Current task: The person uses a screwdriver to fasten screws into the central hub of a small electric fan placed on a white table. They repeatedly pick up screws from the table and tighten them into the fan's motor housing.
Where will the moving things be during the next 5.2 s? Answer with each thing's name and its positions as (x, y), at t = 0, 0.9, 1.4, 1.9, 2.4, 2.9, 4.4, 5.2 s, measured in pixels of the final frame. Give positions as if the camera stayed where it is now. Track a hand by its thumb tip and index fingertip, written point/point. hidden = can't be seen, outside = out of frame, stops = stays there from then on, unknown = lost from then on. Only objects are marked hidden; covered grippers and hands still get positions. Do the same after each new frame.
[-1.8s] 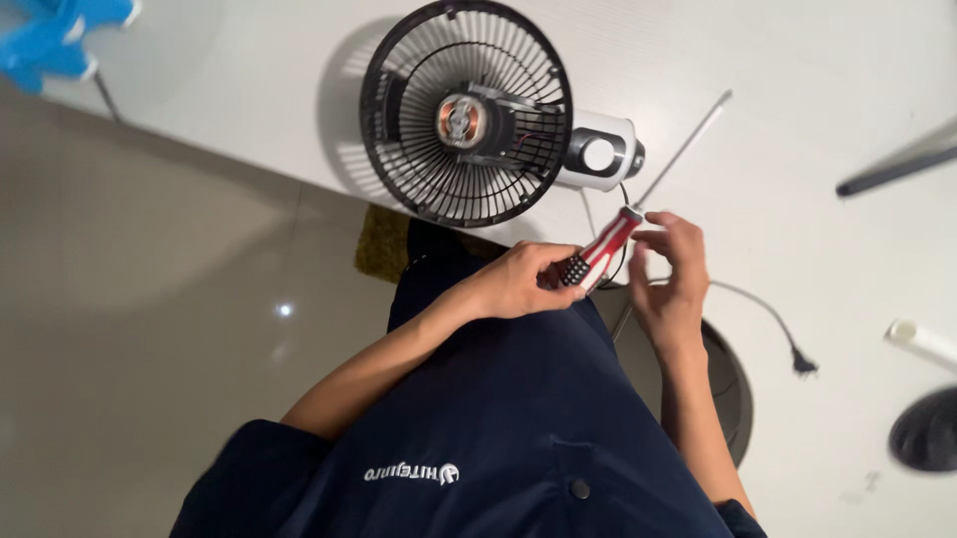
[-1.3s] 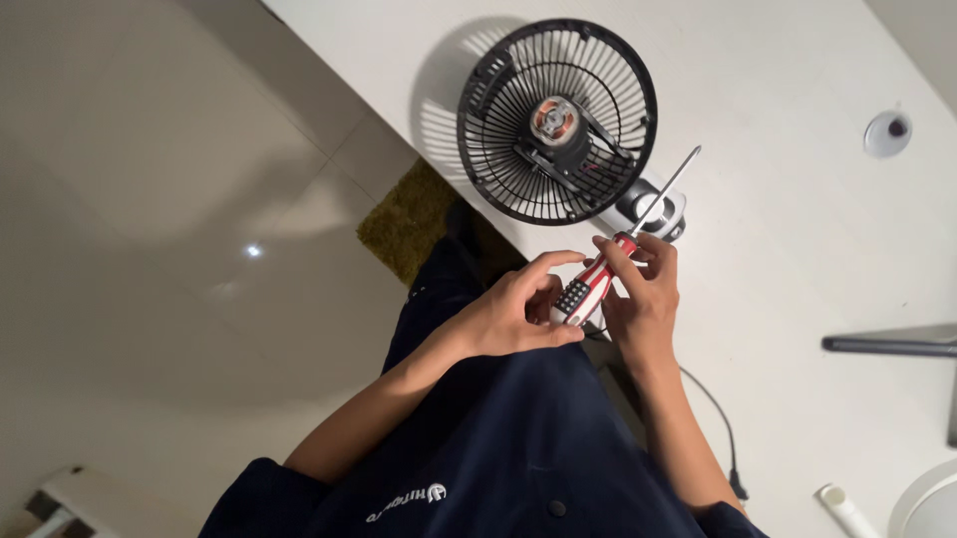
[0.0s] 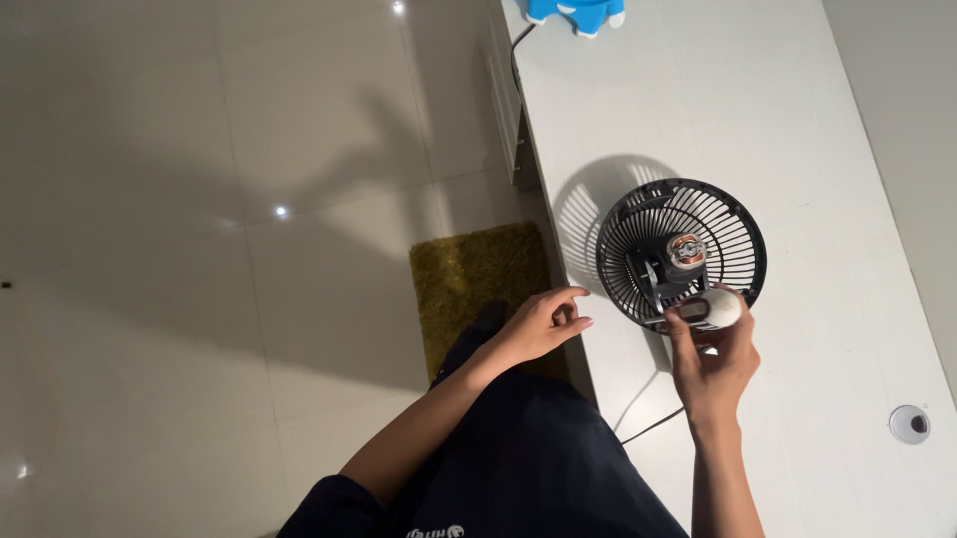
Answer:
red and white screwdriver: (694, 309) (746, 319) (708, 311) (705, 303) (701, 282) (693, 269) (715, 295) (716, 301)
left hand: (588, 322)/(587, 296) (592, 321)/(606, 303) (589, 314)/(611, 305) (594, 314)/(613, 303) (596, 313)/(612, 302) (594, 312)/(616, 302) (597, 293)/(586, 229) (599, 266)/(590, 212)
right hand: (671, 313)/(716, 287) (740, 329)/(831, 349) (698, 321)/(765, 321) (698, 310)/(754, 303) (697, 276)/(745, 263) (677, 259)/(704, 245) (713, 311)/(748, 272) (691, 297)/(737, 277)

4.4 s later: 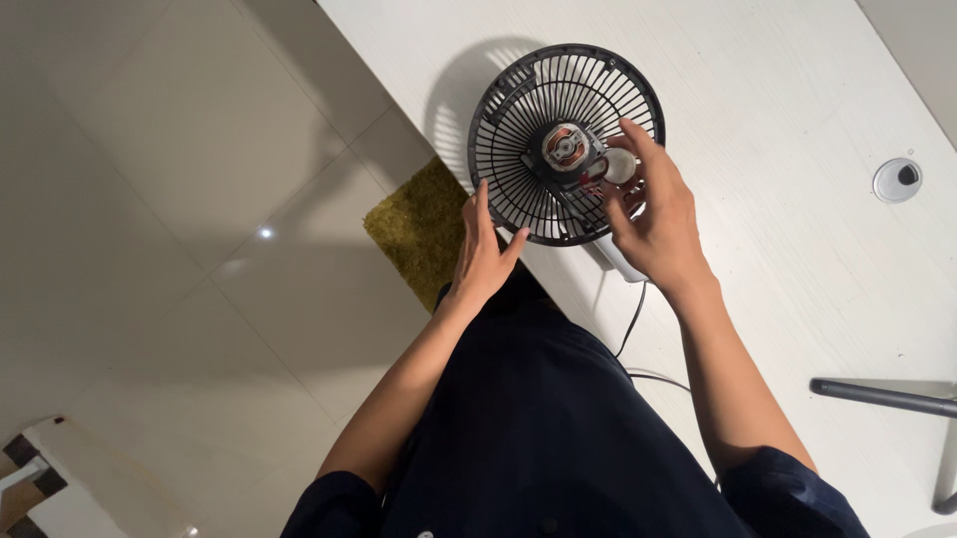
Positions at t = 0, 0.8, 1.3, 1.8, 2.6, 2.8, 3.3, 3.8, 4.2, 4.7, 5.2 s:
left hand: (527, 230)/(478, 179) (513, 204)/(470, 161) (570, 179)/(557, 126) (571, 166)/(558, 124) (569, 169)/(557, 128) stops
right hand: (610, 188)/(615, 133) (588, 186)/(615, 143) (591, 190)/(615, 149) (594, 181)/(614, 145) (623, 170)/(631, 138) (605, 176)/(627, 143) (600, 176)/(618, 144) (598, 176)/(615, 142) (599, 172)/(612, 143) (591, 179)/(609, 151) (604, 174)/(611, 147)

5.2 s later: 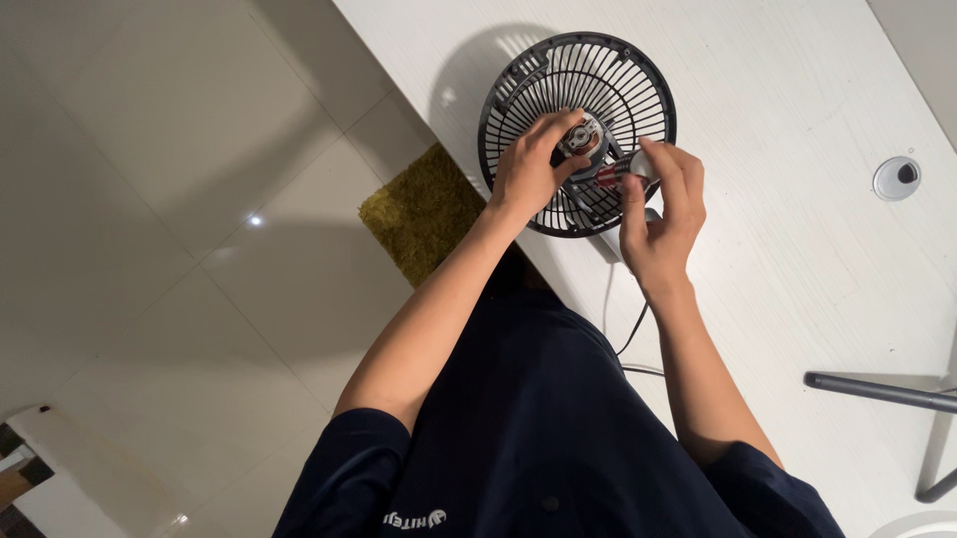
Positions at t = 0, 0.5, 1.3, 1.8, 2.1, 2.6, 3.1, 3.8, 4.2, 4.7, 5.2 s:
red and white screwdriver: (616, 172) (617, 169) (619, 166) (612, 165) (601, 168) (591, 181) (593, 179) (592, 178) (573, 186) stops
black and white fan with exposed motor: (582, 146) (582, 146) (582, 144) (574, 148) (575, 149) (579, 165) (581, 165) (586, 170) (585, 169) (575, 174) (567, 177)
left hand: (584, 157)/(578, 112) (585, 158)/(578, 114) (586, 156)/(580, 106) (554, 195)/(542, 170) (568, 195)/(558, 191) (560, 184)/(566, 182) (558, 183)/(542, 180) (568, 188)/(563, 183) (573, 195)/(558, 179) stops
right hand: (627, 174)/(640, 146) (636, 176)/(647, 143) (638, 175)/(651, 130) (628, 175)/(641, 135) (613, 167)/(628, 137) (602, 178)/(617, 144) (601, 174)/(615, 145) (613, 173)/(626, 132) (585, 175)/(597, 135) (569, 194)/(600, 145) (579, 190)/(602, 145)

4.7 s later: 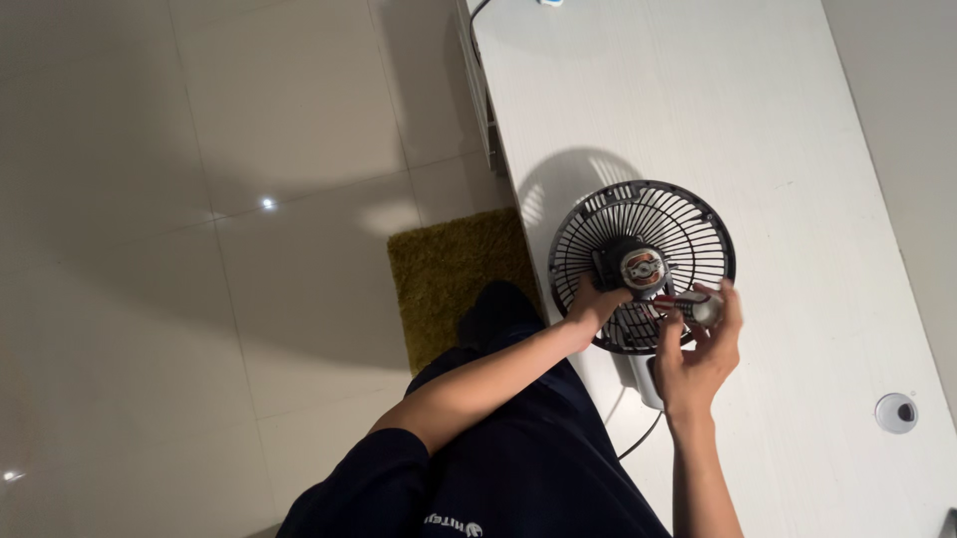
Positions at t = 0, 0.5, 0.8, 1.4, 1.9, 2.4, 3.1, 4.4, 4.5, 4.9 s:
red and white screwdriver: (676, 305) (671, 303) (676, 304) (686, 312) (673, 322) (678, 333) (651, 369) (658, 381) (659, 382) (658, 372)
right hand: (674, 308)/(718, 281) (678, 306)/(712, 278) (683, 306)/(716, 281) (694, 316)/(717, 296) (677, 337)/(705, 303) (683, 349)/(705, 319) (656, 391)/(657, 371) (661, 404)/(660, 380) (661, 404)/(662, 381) (660, 395)/(662, 371)

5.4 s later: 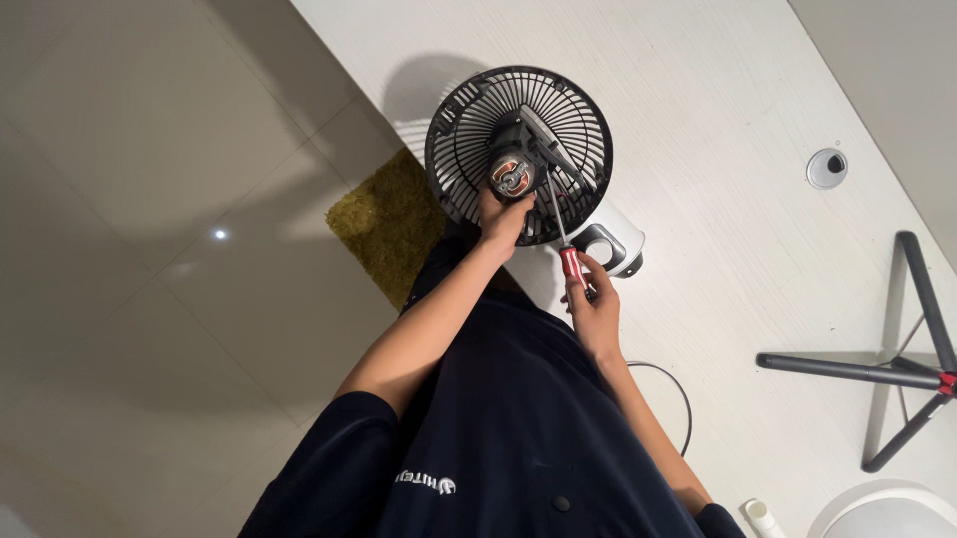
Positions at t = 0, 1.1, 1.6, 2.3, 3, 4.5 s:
red and white screwdriver: (568, 257) (575, 268) (580, 267) (590, 273) (593, 298) (507, 505)
black and white fan with exposed motor: (526, 167) (525, 165) (530, 164) (498, 42) stops
small silver screw: hidden hidden hidden hidden (541, 210) (515, 396)
left hand: (532, 197)/(510, 171) (520, 206)/(533, 189) (519, 207)/(517, 183) (517, 210)/(519, 216) (522, 206)/(539, 209) (509, 399)/(514, 392)
right hand: (572, 280)/(575, 255) (585, 293)/(588, 267) (593, 290)/(593, 266) (603, 300)/(601, 272) (605, 327)/(603, 299) (493, 523)/(508, 497)

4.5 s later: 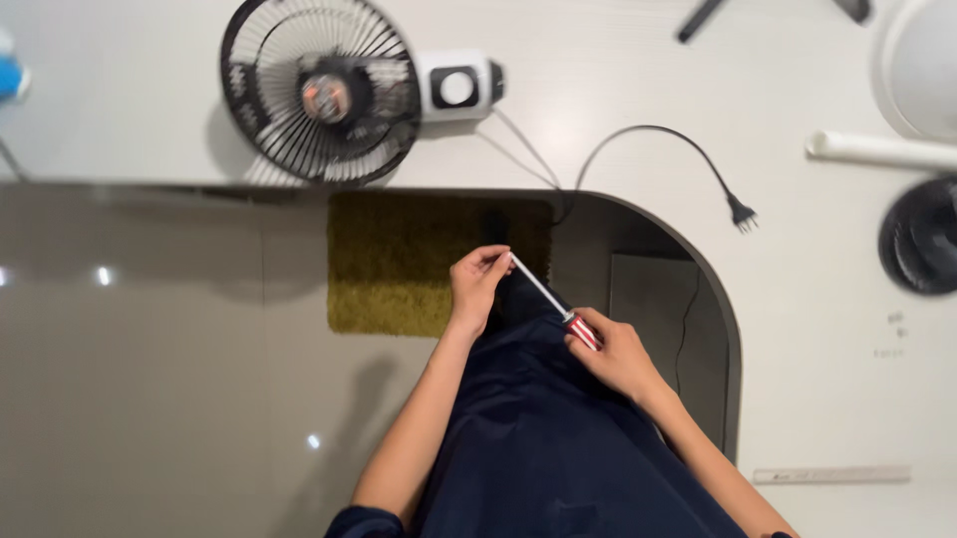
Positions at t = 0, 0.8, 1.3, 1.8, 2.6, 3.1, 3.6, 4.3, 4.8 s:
red and white screwdriver: (571, 320) (665, 338) (663, 351) (664, 370) (706, 315) (717, 321) (704, 320) (737, 330) (682, 266)
small silver screw: (508, 251) (750, 294) (830, 332) (821, 348) hidden hidden (924, 303) (924, 303) hidden
left hand: (506, 257)/(509, 251) (620, 289)/(618, 295) (633, 320)/(624, 332) (654, 332)/(653, 325) (604, 280)/(614, 269) (618, 296)/(630, 285) (622, 298)/(632, 288) (669, 301)/(674, 293) (710, 211)/(707, 210)
right hand: (569, 339)/(571, 315) (647, 325)/(656, 323) (661, 329)/(660, 328) (665, 345)/(656, 343) (710, 295)/(707, 296) (720, 305)/(720, 304) (702, 309)/(719, 303) (734, 317)/(746, 309) (667, 277)/(682, 258)

